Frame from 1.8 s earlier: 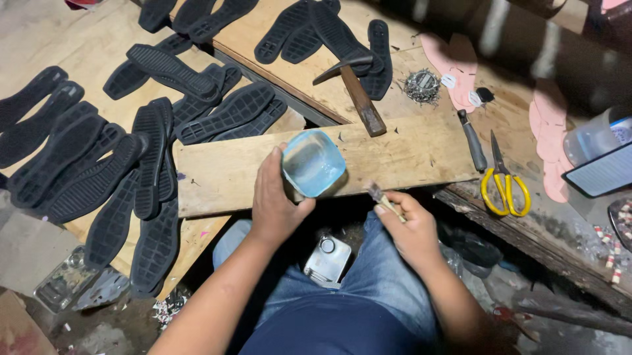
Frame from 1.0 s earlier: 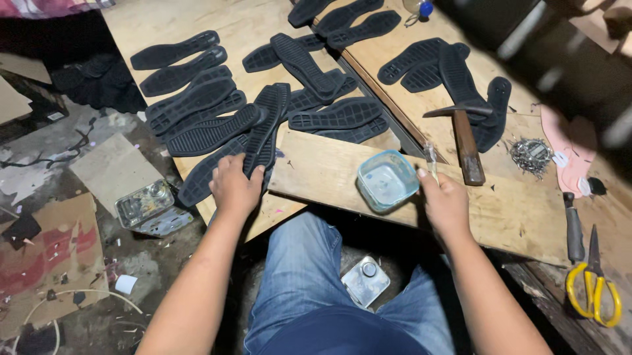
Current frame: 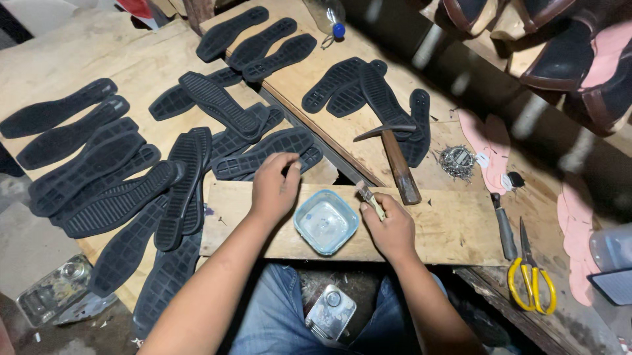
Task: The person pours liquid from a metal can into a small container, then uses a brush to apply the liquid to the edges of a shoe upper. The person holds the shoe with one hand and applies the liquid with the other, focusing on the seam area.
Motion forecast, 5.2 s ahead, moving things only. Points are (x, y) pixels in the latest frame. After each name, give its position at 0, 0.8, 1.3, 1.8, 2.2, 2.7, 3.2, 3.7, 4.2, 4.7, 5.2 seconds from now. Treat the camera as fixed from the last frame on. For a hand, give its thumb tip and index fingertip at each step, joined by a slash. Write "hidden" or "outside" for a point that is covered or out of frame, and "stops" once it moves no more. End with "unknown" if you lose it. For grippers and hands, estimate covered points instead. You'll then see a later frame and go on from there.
small brush with red-tipped handle: (373, 202) (353, 272) (352, 283) (354, 267) (347, 272) (348, 282) (356, 288) (359, 292) (355, 287) (352, 297) (367, 301)
left hand: (302, 159)/(301, 151) (355, 257)/(366, 245) (367, 294)/(361, 267) (366, 280)/(363, 261) (360, 281)/(352, 259) (365, 294)/(355, 274) (358, 296)/(359, 279) (354, 297)/(367, 302) (349, 291)/(362, 282) (365, 304)/(364, 287) (366, 300)/(372, 286)
right hand: (365, 206)/(371, 198) (369, 284)/(370, 259) (371, 275)/(369, 271) (371, 256)/(369, 262) (369, 265)/(383, 251) (373, 274)/(389, 261) (366, 279)/(372, 266) (373, 290)/(366, 293) (381, 287)/(372, 289) (364, 292)/(363, 291) (398, 265)/(395, 272)

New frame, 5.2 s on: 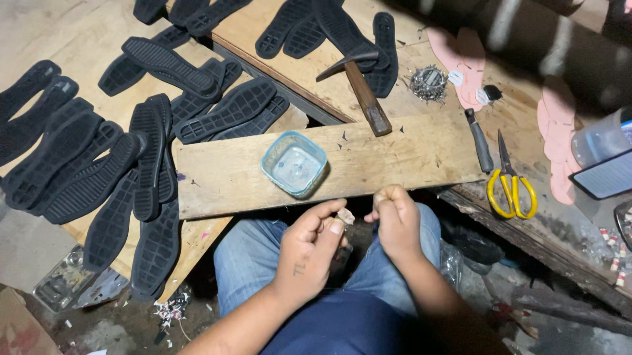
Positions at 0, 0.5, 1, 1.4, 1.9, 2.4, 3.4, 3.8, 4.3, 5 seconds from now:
small brush with red-tipped handle: (339, 225) (327, 222) (327, 225) (305, 241) (255, 264) (265, 263) (432, 290) (436, 279) (341, 222) (266, 174)
red metal glue can: (340, 260) (340, 260) (340, 260) (340, 260) (327, 253) (355, 236) (422, 283) (429, 261) (411, 263) (400, 241)
round metal screw cap: (329, 244) (329, 244) (329, 244) (329, 244) (329, 244) (363, 211) (404, 229) (394, 212) (359, 230) (298, 163)
left hand: (337, 224)/(342, 211) (335, 224)/(334, 207) (331, 233)/(326, 220) (316, 242)/(315, 228) (272, 260)/(269, 248) (284, 258)/(279, 258) (462, 328)/(469, 261) (437, 296)/(455, 245) (358, 244)/(373, 216) (299, 171)/(310, 152)
right hand: (377, 193)/(374, 201) (346, 219)/(349, 204) (349, 225)/(353, 225) (348, 220)/(352, 216) (318, 286)/(313, 277) (354, 236)/(354, 240) (487, 294)/(535, 255) (421, 291)/(503, 254) (410, 301)/(499, 246) (417, 289)/(497, 206)

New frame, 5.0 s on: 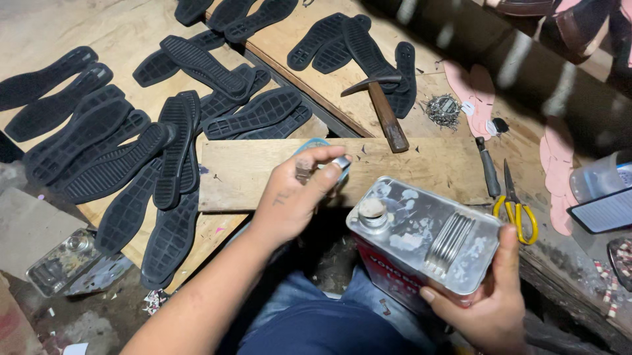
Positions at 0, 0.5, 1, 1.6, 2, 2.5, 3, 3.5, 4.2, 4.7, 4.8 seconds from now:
small blue plastic container: (318, 151) (318, 151) (318, 151) (318, 151) (318, 151) (318, 151) (318, 151) (318, 151) (309, 175) (307, 191) (316, 170)
small brush with red-tipped handle: (303, 173) (340, 202) (335, 197) (367, 232) (374, 228) (388, 240) (385, 213) (359, 234) (260, 204) (265, 215) (270, 214)
red metal glue can: (423, 247) (415, 212) (407, 222) (427, 250) (439, 249) (459, 253) (461, 257) (444, 254) (432, 217) (396, 177) (391, 174)
round metal screw cap: (340, 164) (315, 170) hidden hidden hidden hidden hidden hidden hidden (262, 188) (262, 186)
small white inner seal: (371, 208) (361, 178) (354, 195) (376, 215) (389, 228) (417, 225) (419, 209) (399, 218) (287, 192) (274, 173) (275, 169)
left hand: (336, 172)/(344, 157) (351, 204)/(358, 181) (350, 213)/(356, 187) (366, 245)/(376, 220) (364, 239)/(398, 225) (390, 238)/(409, 229) (399, 213)/(398, 209) (385, 233)/(387, 216) (278, 196)/(277, 198) (263, 177)/(266, 177) (263, 175)/(267, 174)
right hand: (430, 296)/(511, 224) (429, 268)/(514, 182) (423, 278)/(493, 191) (417, 300)/(492, 239) (424, 297)/(498, 237) (441, 303)/(515, 246) (442, 304)/(532, 251) (429, 296)/(514, 243) (440, 263)/(522, 187) (431, 226)/(492, 124) (429, 222)/(485, 118)

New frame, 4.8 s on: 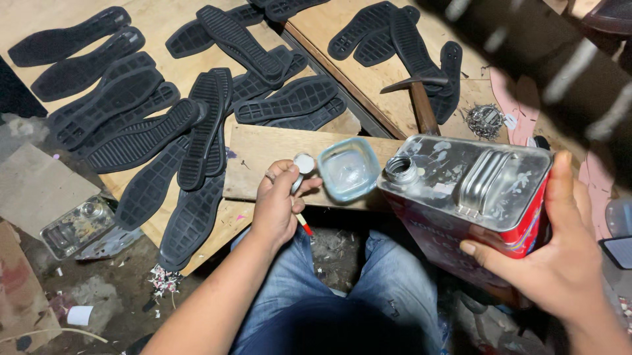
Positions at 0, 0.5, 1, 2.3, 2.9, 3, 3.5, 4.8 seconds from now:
small blue plastic container: (348, 170) (350, 154) (366, 172) stops
small brush with red-tipped handle: (294, 209) (297, 184) (299, 192) (277, 172) (291, 207) (293, 206) (301, 197) (322, 167)
red metal glue can: (464, 202) (461, 190) (458, 194) (452, 169) (451, 162) (453, 162) (452, 164) (450, 157)
round metal screw cap: (296, 183) (307, 161) hidden hidden (313, 184) (322, 179) (331, 174) (352, 155)
small white inner seal: (304, 163) (317, 144) (320, 160) (286, 166) stops
left hand: (292, 168)/(296, 167) (307, 146)/(310, 147) (311, 160)/(314, 161) (284, 180)/(280, 159) (309, 181)/(316, 170) (314, 182)/(323, 171) (326, 178)/(335, 166) (346, 165)/(347, 148)
right hand: (469, 245)/(568, 148) (468, 232)/(564, 123) (468, 238)/(547, 131) (476, 220)/(507, 121) (480, 213)/(493, 104) (479, 217)/(492, 106) (479, 216)/(475, 108) (483, 207)/(503, 94)

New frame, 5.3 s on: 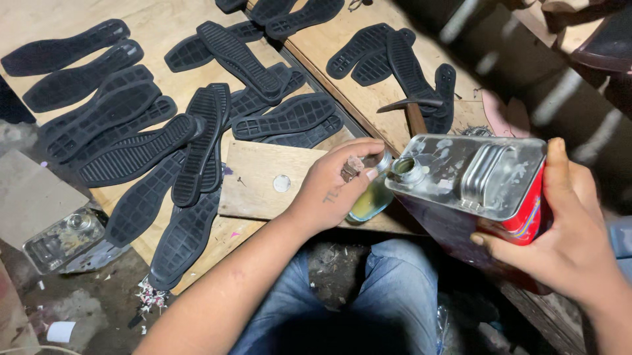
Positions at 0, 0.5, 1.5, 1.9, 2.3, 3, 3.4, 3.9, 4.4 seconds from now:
small brush with red-tipped handle: (351, 171) (352, 169) (388, 227) (426, 264) (456, 299) (365, 303) (406, 296) (401, 316) (450, 345)
red metal glue can: (466, 194) (482, 206) (487, 286) (494, 305) (508, 326) outside (451, 343) outside outside
round metal screw cap: (381, 163) (366, 161) (432, 232) (471, 268) (506, 299) (478, 317) (455, 313) (440, 353) outside
left hand: (371, 174)/(379, 149) (349, 179)/(367, 154) (418, 244)/(420, 220) (452, 276)/(461, 253) (453, 307)/(501, 285) (383, 291)/(385, 290) (401, 297)/(410, 288) (409, 319)/(408, 310) (463, 332)/(457, 328)
right hand: (481, 239)/(560, 136) (488, 252)/(583, 153) (464, 323)/(559, 268) (464, 343)/(587, 316) outside/(576, 327) outside/(503, 347) (431, 340)/(484, 343) outside outside

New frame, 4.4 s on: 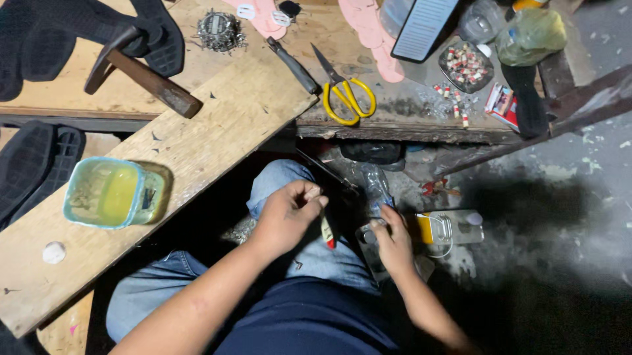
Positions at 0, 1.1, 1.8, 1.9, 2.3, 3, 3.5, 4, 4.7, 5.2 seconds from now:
small brush with red-tipped handle: (323, 221) (407, 151) (366, 163) (398, 151) (352, 166) (365, 149) (366, 148) (385, 159) (359, 151) (310, 175)
left hand: (325, 202)/(320, 203) (309, 190)/(310, 186) (309, 190)/(314, 186) (305, 186)/(311, 183) (309, 189)/(312, 181) (311, 190)/(314, 182) (314, 183)/(316, 175) (310, 190)/(312, 180) (316, 188)/(318, 178) (286, 206)/(288, 196)
right hand: (374, 223)/(383, 203) (410, 137)/(389, 140) (366, 151)/(352, 164) (394, 143)/(374, 149) (349, 160)/(345, 172) (369, 140)/(359, 140) (363, 132)/(358, 143) (391, 140)/(384, 140) (353, 142)/(350, 152) (308, 185)/(304, 165)

